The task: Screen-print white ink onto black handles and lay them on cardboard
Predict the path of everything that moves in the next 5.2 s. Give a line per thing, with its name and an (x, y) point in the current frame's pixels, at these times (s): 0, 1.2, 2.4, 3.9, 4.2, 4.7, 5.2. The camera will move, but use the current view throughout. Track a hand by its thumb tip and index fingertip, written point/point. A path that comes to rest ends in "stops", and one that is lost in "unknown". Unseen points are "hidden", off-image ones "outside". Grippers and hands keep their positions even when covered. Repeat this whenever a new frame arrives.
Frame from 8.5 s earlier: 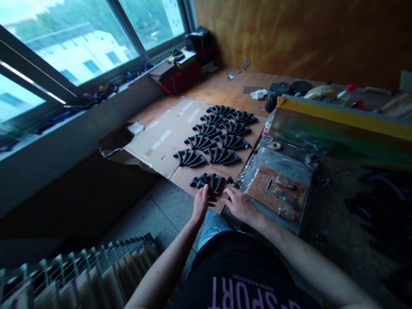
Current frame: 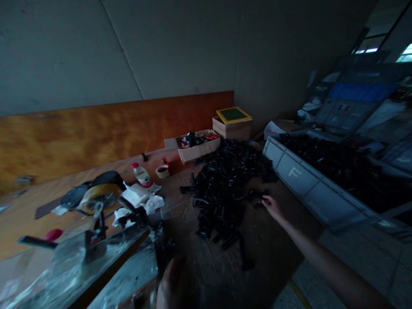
heap of black handles: (225, 185) (227, 179) (230, 183) (222, 189) (222, 189) (218, 195) (218, 195)
left hand: (184, 265)/(184, 258) (246, 163)/(238, 159) (258, 175)/(254, 175) (227, 277)/(216, 255) (226, 273)/(215, 246) outside outside
right hand: (263, 201)/(261, 197) (245, 152)/(246, 153) (263, 176)/(263, 174) (245, 245)/(232, 224) (239, 232)/(227, 224) (242, 235)/(241, 230) (190, 260)/(195, 233)

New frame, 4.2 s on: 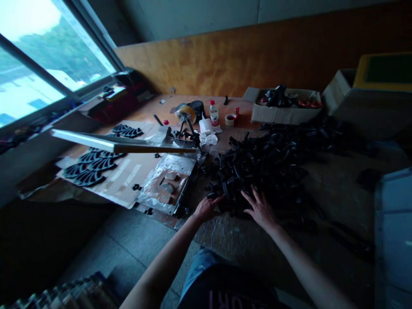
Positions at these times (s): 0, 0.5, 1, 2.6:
screen-printing frame with yellow edge: (126, 144) (126, 144) (126, 144) (113, 174)
heap of black handles: (264, 167) (253, 170) stops
left hand: (219, 214)/(224, 195) (158, 227)/(166, 224) (135, 211)/(143, 209) (118, 168)/(133, 168)
right hand: (247, 208)/(242, 193) (247, 211)/(249, 208) (201, 185)/(214, 175) unknown

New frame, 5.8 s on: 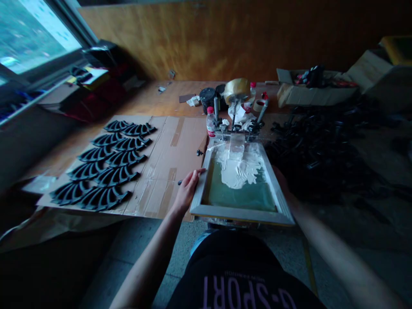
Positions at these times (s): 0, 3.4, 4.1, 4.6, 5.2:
screen-printing frame with yellow edge: (239, 180) hidden (235, 178) (248, 153) (252, 128)
small ink-covered squeegee: (236, 149) (235, 157) (235, 189) (241, 131) (241, 131)
curved black handle: hidden hidden hidden (239, 180) (175, 188)

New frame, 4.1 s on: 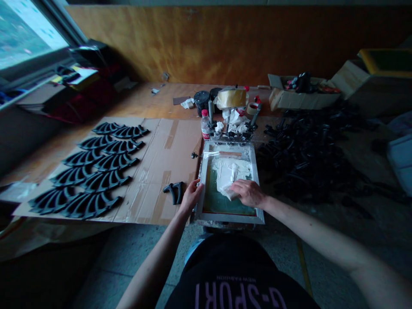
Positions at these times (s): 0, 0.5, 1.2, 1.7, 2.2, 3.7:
screen-printing frame with yellow edge: (230, 180) (242, 156) (246, 131) (246, 131) (233, 181) (254, 131)
small ink-covered squeegee: (230, 191) (235, 134) (235, 134) (235, 134) (235, 134) hidden
curved black handle: hidden (234, 182) (169, 192) (168, 198) (168, 198) hidden
left hand: (203, 184)/(201, 181) (184, 146)/(194, 146) (179, 189)/(181, 197) (182, 162)/(184, 166) (192, 174)/(199, 172) (181, 134)/(197, 136)
right hand: (234, 190)/(230, 191) (267, 143)/(266, 145) (257, 179)/(252, 180) (244, 176)/(248, 175) (262, 162)/(259, 159) (245, 171)/(249, 171)

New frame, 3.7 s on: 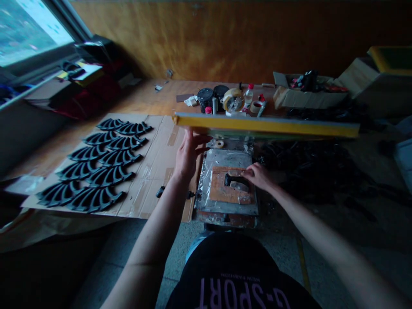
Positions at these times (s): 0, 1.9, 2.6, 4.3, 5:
screen-printing frame with yellow edge: (261, 129) (232, 178) hidden (255, 130) (255, 130)
small ink-covered squeegee: hidden (235, 155) (234, 185) hidden hidden
left hand: (186, 131)/(202, 133) (206, 183)/(202, 176) unknown
right hand: (248, 170)/(252, 170) (242, 158)/(243, 148) (235, 185)/(230, 184) (243, 178)/(239, 177) (181, 197)/(183, 196)

